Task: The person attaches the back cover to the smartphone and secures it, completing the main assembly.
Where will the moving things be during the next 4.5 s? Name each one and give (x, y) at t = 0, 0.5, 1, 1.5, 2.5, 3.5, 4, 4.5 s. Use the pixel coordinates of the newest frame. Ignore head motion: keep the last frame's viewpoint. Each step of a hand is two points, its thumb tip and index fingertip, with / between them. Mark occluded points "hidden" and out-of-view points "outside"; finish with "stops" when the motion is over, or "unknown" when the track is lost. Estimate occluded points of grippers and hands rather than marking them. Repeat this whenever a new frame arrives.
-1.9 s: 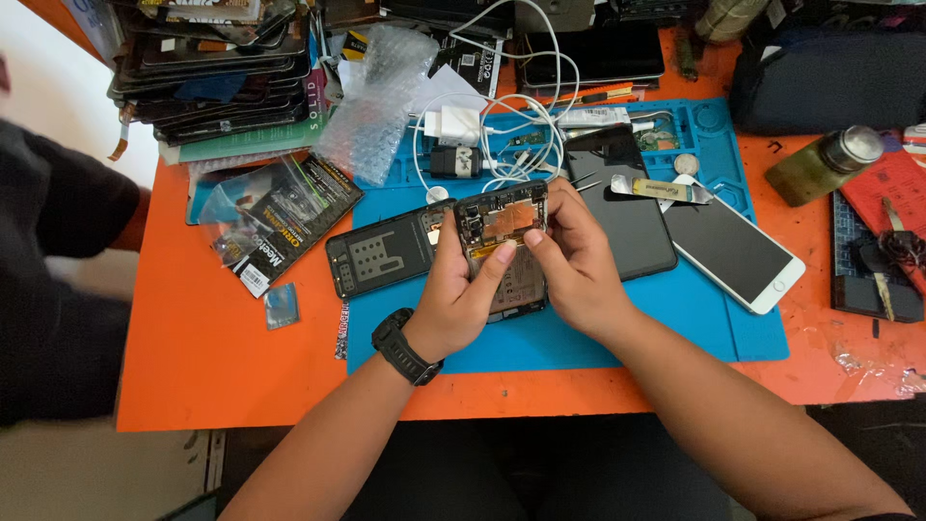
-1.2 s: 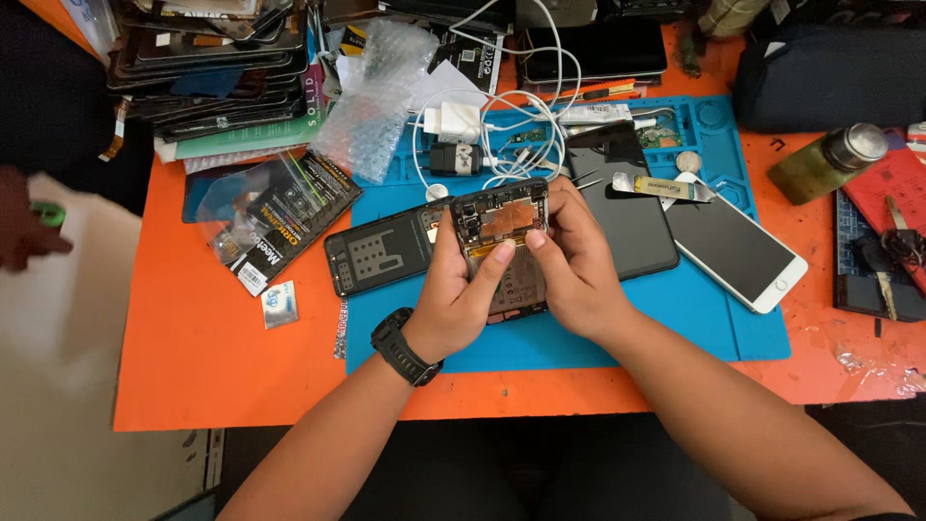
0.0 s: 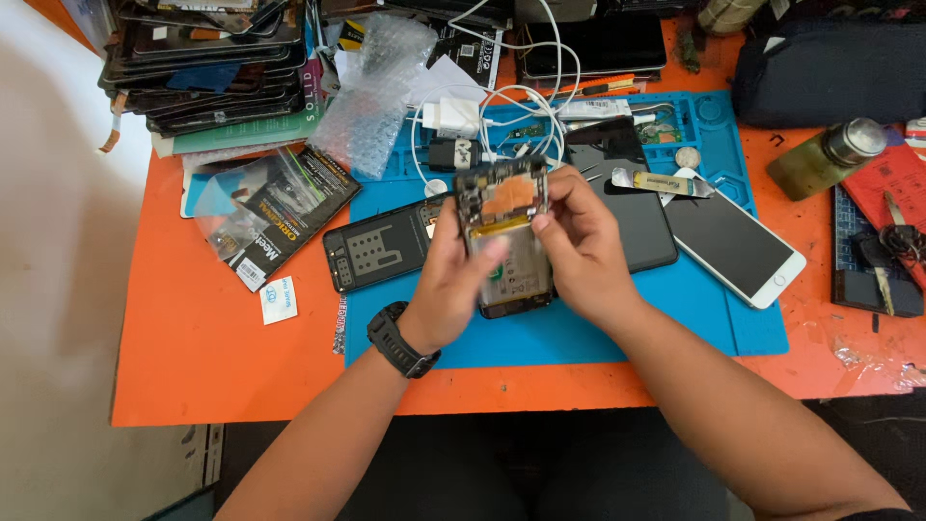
opened smartphone with exposed battery: (508, 239) (508, 240) (516, 248) (517, 252) (504, 218) (511, 186) (510, 193) (517, 174)
left hand: (505, 240)/(492, 180) (492, 229)/(500, 176) (498, 238)/(511, 188) (504, 242)/(517, 195) (474, 217)/(480, 168) (477, 214)/(491, 181) (491, 222)/(500, 192) (536, 200)/(515, 148)
right hand: (535, 209)/(535, 222) (536, 214)/(531, 220) (518, 235)/(518, 192) (523, 232)/(523, 201) (528, 206)/(524, 186) (537, 208)/(530, 206) (543, 214)/(537, 217) (542, 206)/(543, 204)

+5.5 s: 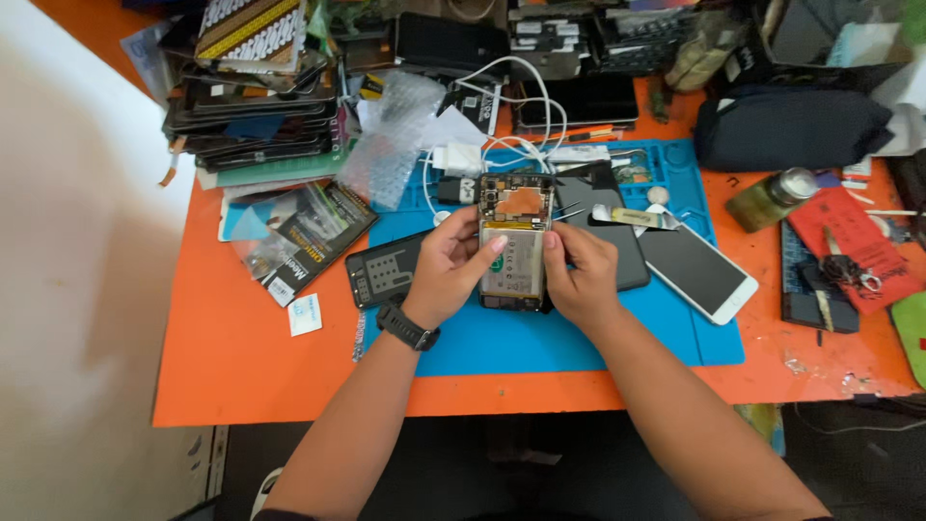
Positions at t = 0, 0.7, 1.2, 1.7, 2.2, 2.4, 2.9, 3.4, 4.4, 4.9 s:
opened smartphone with exposed battery: (514, 243) (517, 227) (483, 248) (482, 311) (494, 314) (492, 318) (486, 298) (501, 244) (514, 265) (471, 258)
left hand: (504, 242)/(497, 205) (493, 231)/(490, 201) (510, 283)/(480, 197) (501, 341)/(507, 278) (506, 360)/(507, 279) (504, 364)/(506, 282) (511, 324)/(485, 249) (542, 270)/(480, 202) (492, 265)/(486, 214) (504, 295)/(481, 207)
right hand: (550, 235)/(536, 231) (549, 231)/(535, 221) (583, 232)/(558, 228) (555, 255)/(560, 257) (503, 520)/(518, 513) (525, 508)/(513, 472) (507, 480)/(503, 482) (543, 266)/(544, 233) (546, 255)/(545, 232) (566, 268)/(566, 248)

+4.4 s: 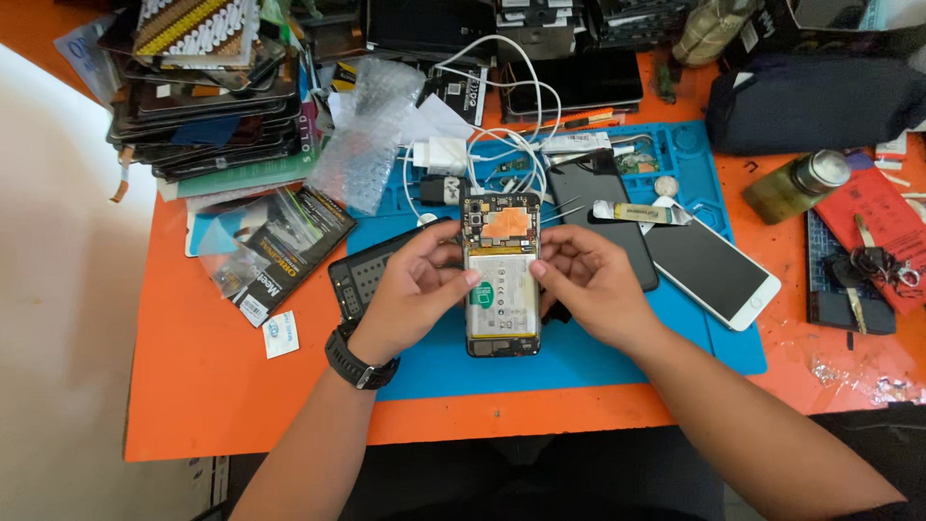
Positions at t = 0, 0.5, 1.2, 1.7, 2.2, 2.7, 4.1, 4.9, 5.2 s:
opened smartphone with exposed battery: (502, 275) (452, 272) (483, 358) (484, 360) (481, 363) (481, 363) (481, 363) (493, 353) (495, 354)
black motherboard cover plate: (550, 307) (550, 307) (550, 307) (550, 307) (529, 295) (529, 294) (537, 289) (553, 242) (583, 199)
precision screwdriver with blue cap: (552, 277) (552, 277) (571, 240) (568, 253) (548, 269) (547, 255) (550, 266) (581, 250) (624, 215)
left hand: (475, 280)/(468, 222) (485, 318)/(459, 217) (489, 399)/(514, 317) (494, 406)/(513, 329) (494, 287)/(488, 269) (506, 276)/(505, 246) (483, 411)/(486, 306) (534, 356)/(469, 311) (456, 364)/(536, 363)
right hand: (535, 266)/(533, 240) (557, 279)/(557, 256) (578, 252)/(571, 240) (557, 261)/(558, 249) (552, 273)/(545, 263) (536, 262)/(526, 251) (534, 293)/(524, 259) (559, 251)/(555, 205) (587, 198)/(620, 191)

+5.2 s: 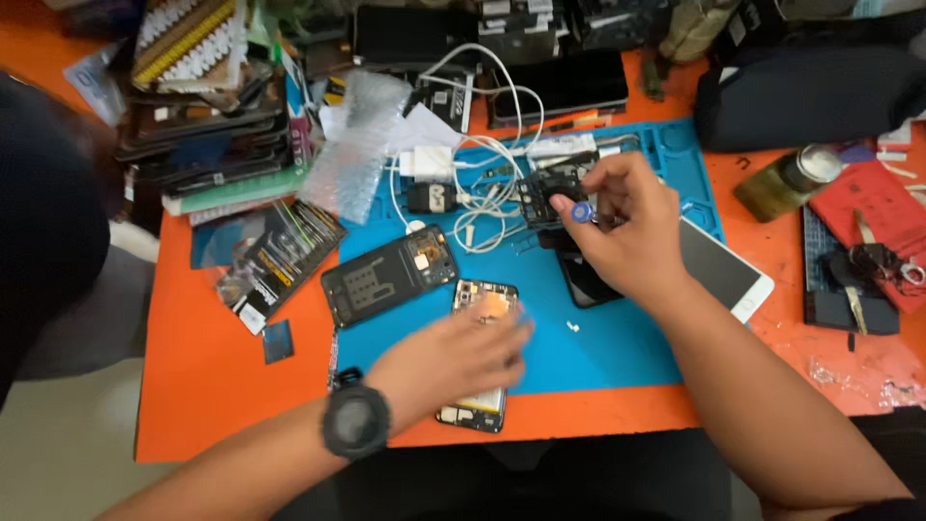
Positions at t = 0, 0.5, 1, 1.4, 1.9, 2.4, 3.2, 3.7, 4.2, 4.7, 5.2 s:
opened smartphone with exposed battery: (479, 356) (510, 386) (510, 357) (484, 358) stops
black motherboard cover plate: (553, 200) (562, 193) (522, 260) (477, 297) (449, 264) (460, 288) (452, 305) (453, 308) (441, 339) (439, 358) (447, 360)
precision screwdriver with blue cap: (593, 214) (607, 205) (562, 247) (508, 280) (566, 347) (597, 339) (594, 344) (554, 284) (468, 314) (477, 320) (472, 336)
left hand: (442, 366)/(520, 364) (480, 418)/(516, 354) (502, 406)/(479, 330) (464, 295)/(469, 254) (429, 260)/(430, 216) (444, 284)/(444, 266) (428, 310)/(433, 282) (432, 303)/(444, 280) (415, 345)/(419, 305) (428, 394)/(419, 356) (434, 399)/(424, 358)
right hand: (559, 199)/(591, 191) (566, 194)/(602, 177) (527, 254)/(546, 233) (478, 300)/(493, 282) (545, 396)/(524, 322) (589, 345)/(572, 318) (599, 343)/(593, 322) (553, 277)/(536, 268) (447, 336)/(435, 319) (448, 344)/(443, 343) (456, 357)/(440, 336)

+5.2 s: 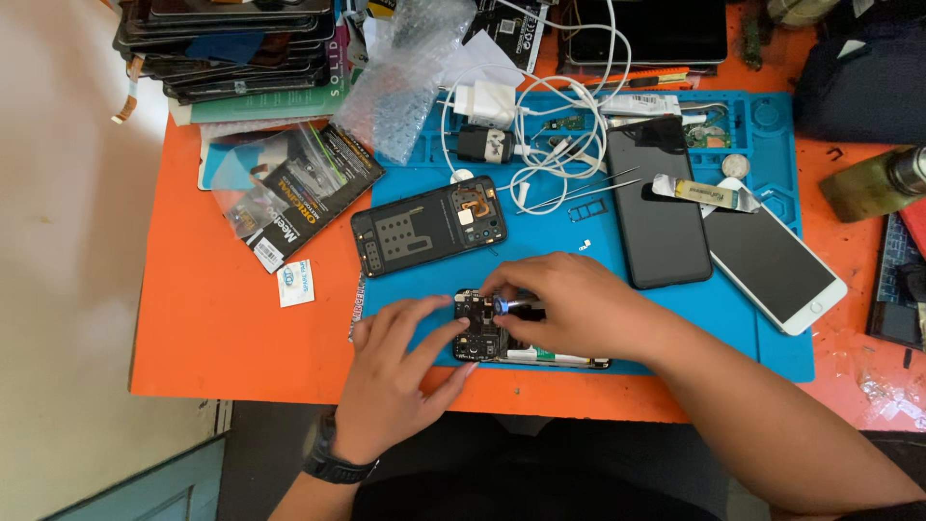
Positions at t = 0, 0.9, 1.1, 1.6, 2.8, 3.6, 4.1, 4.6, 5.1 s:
precision screwdriver with blue cap: (519, 304) (507, 318) (505, 318) (533, 270) (530, 297) (530, 296) (532, 294) (528, 260) (570, 208)
left hand: (471, 365)/(465, 321) (492, 379)/(472, 331) (492, 376)/(472, 331) (493, 378)/(472, 336) (501, 360)/(484, 323) (504, 360)/(484, 297) (505, 360)/(486, 302) (504, 358)/(487, 303) (492, 386)/(488, 345)
right hand: (500, 325)/(482, 300) (486, 344)/(466, 302) (486, 344)/(473, 299) (526, 290)/(514, 255) (522, 307)/(500, 297) (528, 303)/(499, 294) (522, 308)/(506, 294) (535, 266)/(532, 250) (577, 213)/(601, 169)

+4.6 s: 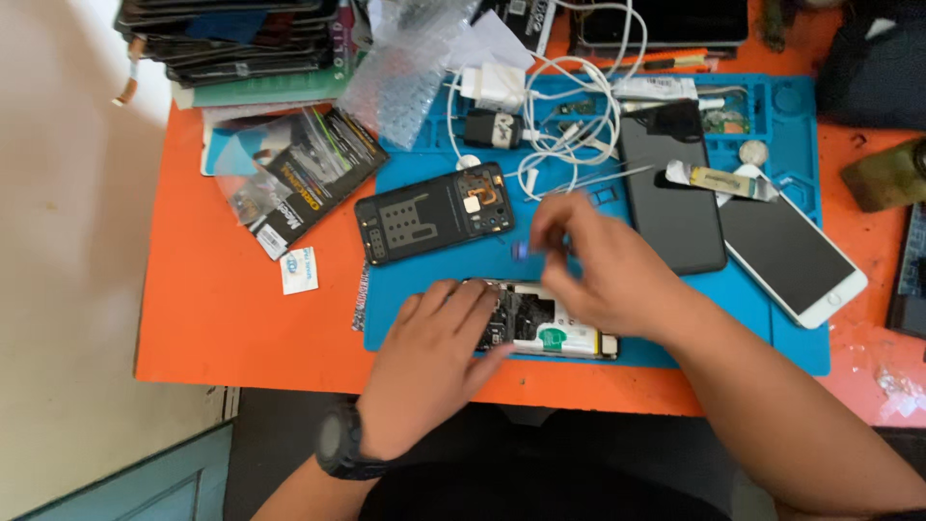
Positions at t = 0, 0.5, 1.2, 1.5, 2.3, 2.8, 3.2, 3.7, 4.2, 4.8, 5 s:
precision screwdriver with blue cap: (537, 249) (582, 195) (621, 160) (622, 170) (629, 172) (656, 219) (659, 207) (653, 206) (644, 208) (550, 258) (547, 259)
left hand: (511, 349)/(494, 293) (498, 377)/(495, 335) (558, 223)/(546, 185) (559, 218)/(558, 183) (550, 208)/(552, 196) (536, 194)/(552, 201) (541, 199)/(555, 210) (537, 198)/(548, 203) (494, 205)/(488, 135) (525, 345)/(503, 302) (525, 345)/(505, 304)
right hand: (544, 256)/(541, 239) (588, 200)/(615, 154) (638, 151)/(693, 120) (628, 162)/(692, 147) (638, 163)/(704, 152) (672, 223)/(759, 238) (681, 202)/(763, 219) (638, 208)/(756, 221) (632, 209)/(738, 210) (543, 277)/(580, 245) (542, 276)/(576, 245)

